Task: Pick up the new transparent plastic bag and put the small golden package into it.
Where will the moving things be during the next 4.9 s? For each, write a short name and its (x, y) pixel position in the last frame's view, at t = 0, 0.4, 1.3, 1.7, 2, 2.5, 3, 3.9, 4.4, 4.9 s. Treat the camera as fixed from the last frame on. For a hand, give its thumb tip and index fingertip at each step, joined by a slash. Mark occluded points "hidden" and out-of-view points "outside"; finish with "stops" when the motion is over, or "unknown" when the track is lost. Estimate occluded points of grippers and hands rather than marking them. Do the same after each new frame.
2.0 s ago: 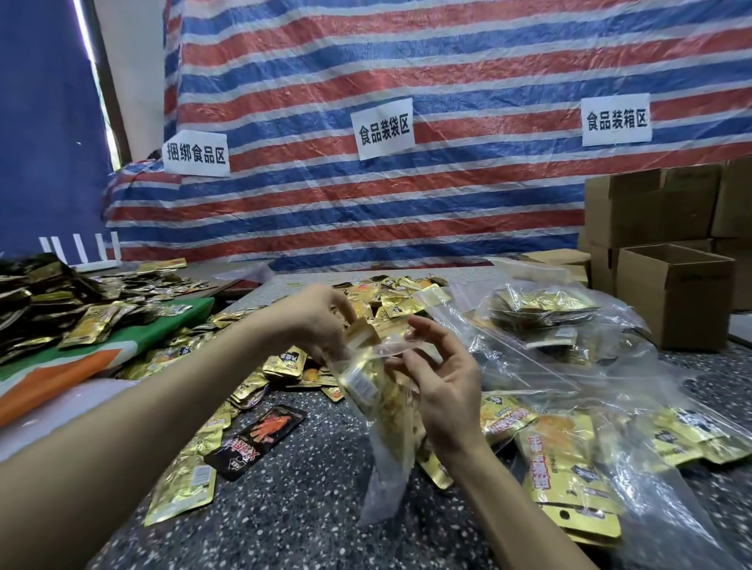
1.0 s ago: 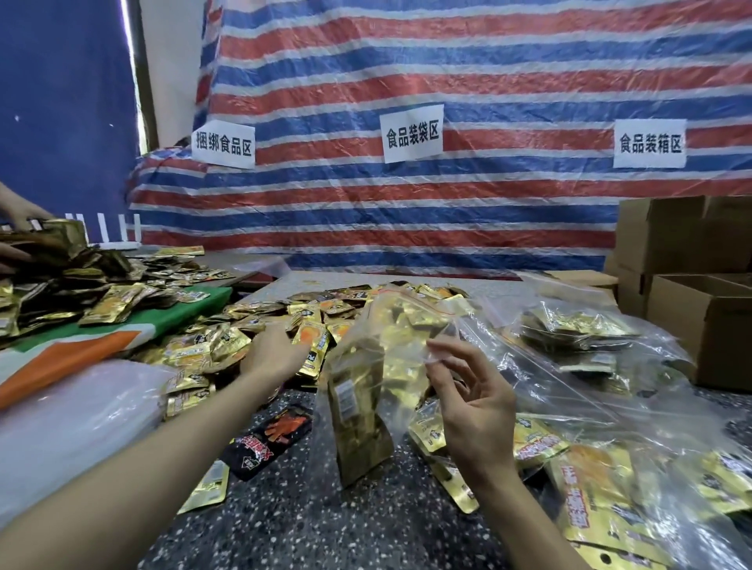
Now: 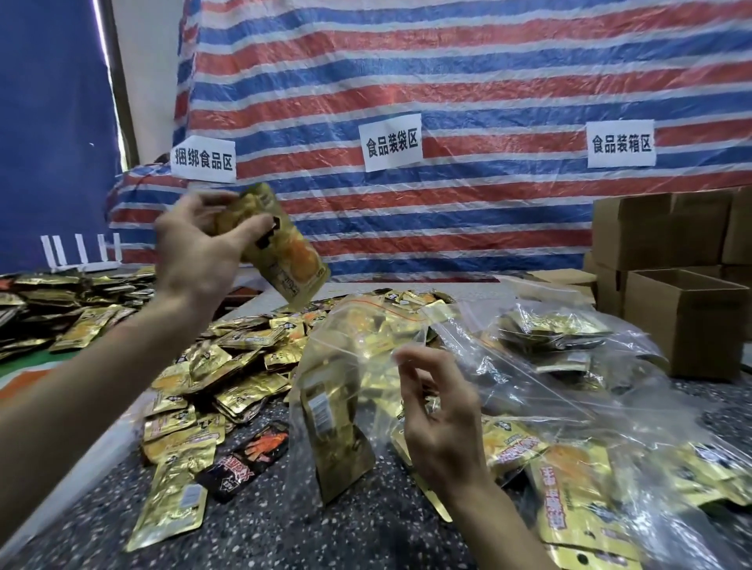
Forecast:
transparent zip bag: (350, 397) (343, 400) (327, 417) (320, 402) (343, 432) (355, 427) (330, 430) (336, 434) (360, 437) (374, 438)
small golden snack package: (335, 430) (335, 429) (334, 463) (326, 451) (355, 483) (358, 477) (350, 480) (352, 482) (357, 490) (357, 494)
small golden snack package: (275, 244) (371, 287) (321, 400) (305, 413) (340, 438) (343, 428) (327, 424) (330, 431) (343, 433) (353, 435)
left hand: (265, 219)/(236, 200) (394, 256)/(380, 218) (299, 352)/(282, 347) (254, 333)/(263, 313) (277, 340)/(278, 334) (297, 317)/(294, 323) (315, 329)/(312, 330) (292, 337)/(278, 349) (296, 330)/(284, 344) (305, 335)/(294, 349)
right hand: (402, 370)/(395, 356) (404, 372)/(396, 356) (405, 371)/(409, 377) (417, 341)/(401, 337) (424, 328)/(415, 311) (452, 324)/(450, 309) (315, 330)/(316, 325) (358, 330)/(364, 331) (435, 340)/(439, 346) (496, 364)/(496, 367)

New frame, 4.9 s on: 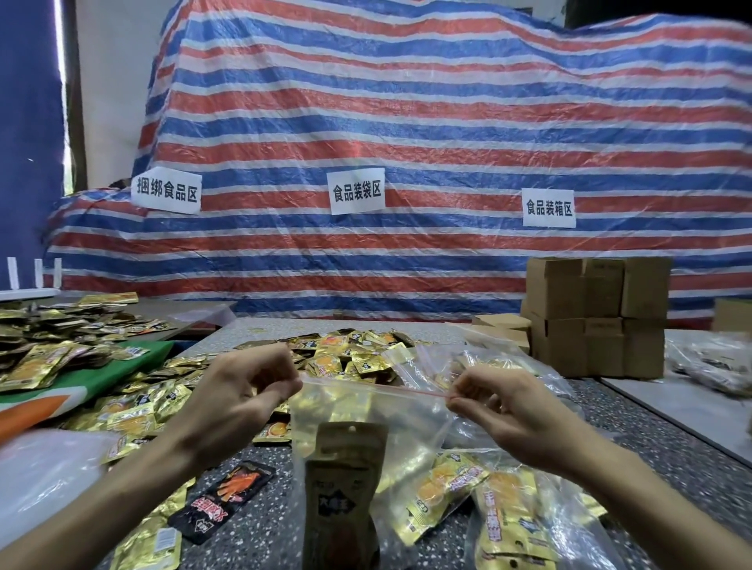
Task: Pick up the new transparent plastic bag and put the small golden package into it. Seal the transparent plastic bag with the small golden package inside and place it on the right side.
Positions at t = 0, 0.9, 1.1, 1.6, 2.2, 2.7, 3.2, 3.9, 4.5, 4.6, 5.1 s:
transparent zip bag: (358, 468) (391, 389) (429, 288) (467, 348) (486, 371) stops
small golden snack package: (341, 517) (385, 421) (422, 313) hidden hidden hidden hidden hidden hidden hidden hidden
small golden snack package: (349, 464) (393, 389) (429, 293) hidden hidden hidden hidden hidden hidden hidden hidden
transparent zip bag: hidden hidden hidden hidden hidden hidden hidden (261, 399) (374, 464) (373, 467) (351, 492)
transparent zip bag: hidden hidden hidden hidden hidden hidden hidden (241, 437) (305, 505) (302, 503) (284, 524)
left hand: (297, 383)/(291, 396) (319, 393)/(312, 367) (342, 442)/(340, 414) (345, 461)/(347, 440) (338, 463)/(339, 443) (217, 437)/(220, 427) outside (244, 406)/(246, 407) (354, 513)/(355, 509) (353, 517)/(350, 514) (344, 460)/(340, 484)
right hand: (448, 406)/(448, 408) (404, 415)/(404, 379) (439, 316)/(442, 306) (466, 358)/(473, 352) (346, 426)/(344, 414) (357, 448)/(350, 437) (351, 458)/(342, 448) (351, 425)/(341, 433) (375, 427)/(375, 446) (368, 435)/(377, 455) (336, 464)/(342, 469)

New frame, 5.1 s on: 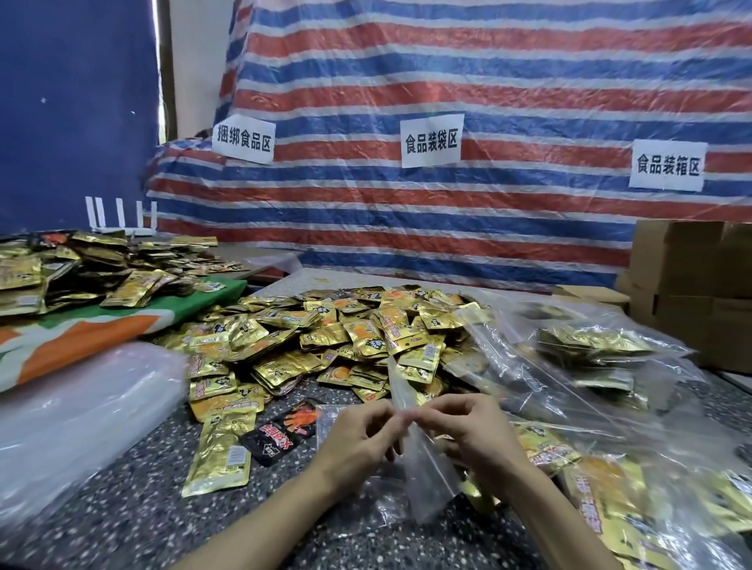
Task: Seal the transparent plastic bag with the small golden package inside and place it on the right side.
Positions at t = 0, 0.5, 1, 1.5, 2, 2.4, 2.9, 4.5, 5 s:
transparent zip bag: (419, 447) (386, 421) (366, 428) (404, 414) (396, 422) (396, 417) (383, 424) hidden hidden
small golden snack package: (288, 369) (288, 369) (288, 369) (288, 369) (293, 359) (356, 325) (409, 351) hidden hidden
left hand: (415, 412)/(407, 437) (372, 377)/(369, 405) (353, 362)/(381, 377) (297, 381)/(287, 353) (269, 345)/(263, 353) (310, 309)/(292, 308) (413, 308)/(391, 302) unknown
right hand: (406, 415)/(411, 422) (452, 384)/(460, 389) (424, 421)/(413, 428) (448, 407)/(446, 416) (438, 410)/(437, 420) (435, 411)/(434, 422) (425, 408)/(424, 418) unknown

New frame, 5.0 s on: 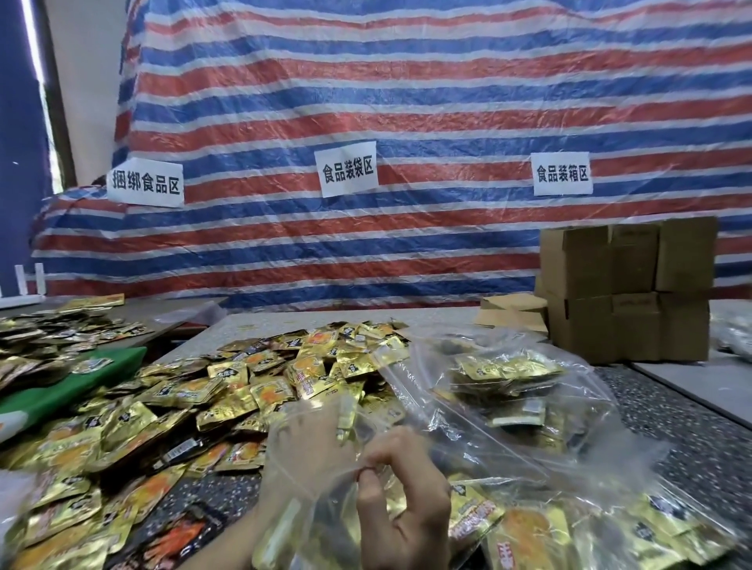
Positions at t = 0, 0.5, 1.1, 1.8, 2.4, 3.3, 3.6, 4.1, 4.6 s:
transparent zip bag: hidden (315, 525) (295, 555) (291, 568) outside outside outside outside outside
small golden snack package: hidden (320, 384) (285, 421) (244, 402) outside outside outside outside outside

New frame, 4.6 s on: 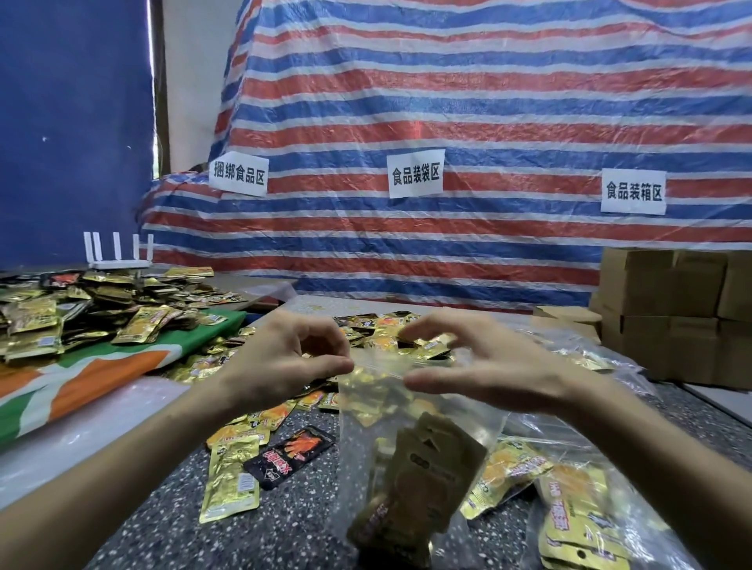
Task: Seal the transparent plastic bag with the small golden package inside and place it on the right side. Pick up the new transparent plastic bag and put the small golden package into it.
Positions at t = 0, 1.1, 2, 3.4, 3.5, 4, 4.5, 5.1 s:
transparent zip bag: (409, 461) (411, 468) (416, 461) (508, 269) (505, 274) (514, 336) (553, 362) (553, 362)
small golden snack package: (421, 484) (425, 489) (426, 488) (505, 280) (508, 277) (531, 320) (556, 364) (556, 364)
left hand: (350, 366)/(346, 364) (368, 372)/(365, 392) (346, 367)/(348, 383) (442, 398)/(450, 367) (443, 421)/(452, 404) (432, 434)/(441, 433) (401, 409)/(408, 405) (331, 413)/(332, 403)
right hand: (404, 379)/(394, 334) (383, 377)/(395, 385) (489, 397)/(495, 404) (521, 287)/(517, 278) (534, 288)/(523, 258) (523, 319)/(522, 305) (415, 403)/(408, 399) (407, 421)/(402, 416)

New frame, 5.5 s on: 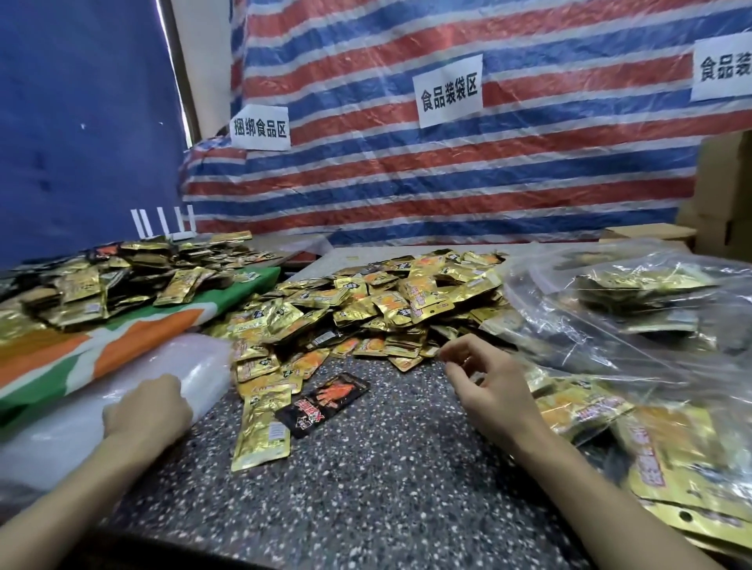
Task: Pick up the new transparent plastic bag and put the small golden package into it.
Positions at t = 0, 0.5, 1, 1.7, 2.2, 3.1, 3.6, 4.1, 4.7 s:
transparent zip bag: (123, 405) (103, 420) (433, 336) (436, 384) (418, 359) (396, 360) (417, 381) (433, 374) (417, 384)
small golden snack package: hidden hidden hidden hidden hidden hidden hidden (433, 292) (406, 233)
left hand: (175, 403)/(173, 406) (191, 351)/(179, 372) (444, 365)/(446, 364) (434, 374)/(437, 400) (399, 358)/(397, 373) (354, 323)/(364, 344) (424, 318)/(414, 301) (430, 291)/(429, 282) (372, 199)/(378, 209)
right hand: (442, 366)/(435, 360) (440, 366)/(434, 361) (462, 324)/(453, 353) (435, 388)/(431, 397) (449, 368)/(452, 354) (449, 382)/(444, 382) (485, 360)/(483, 370) (475, 364)/(478, 373) (477, 365)/(478, 372)

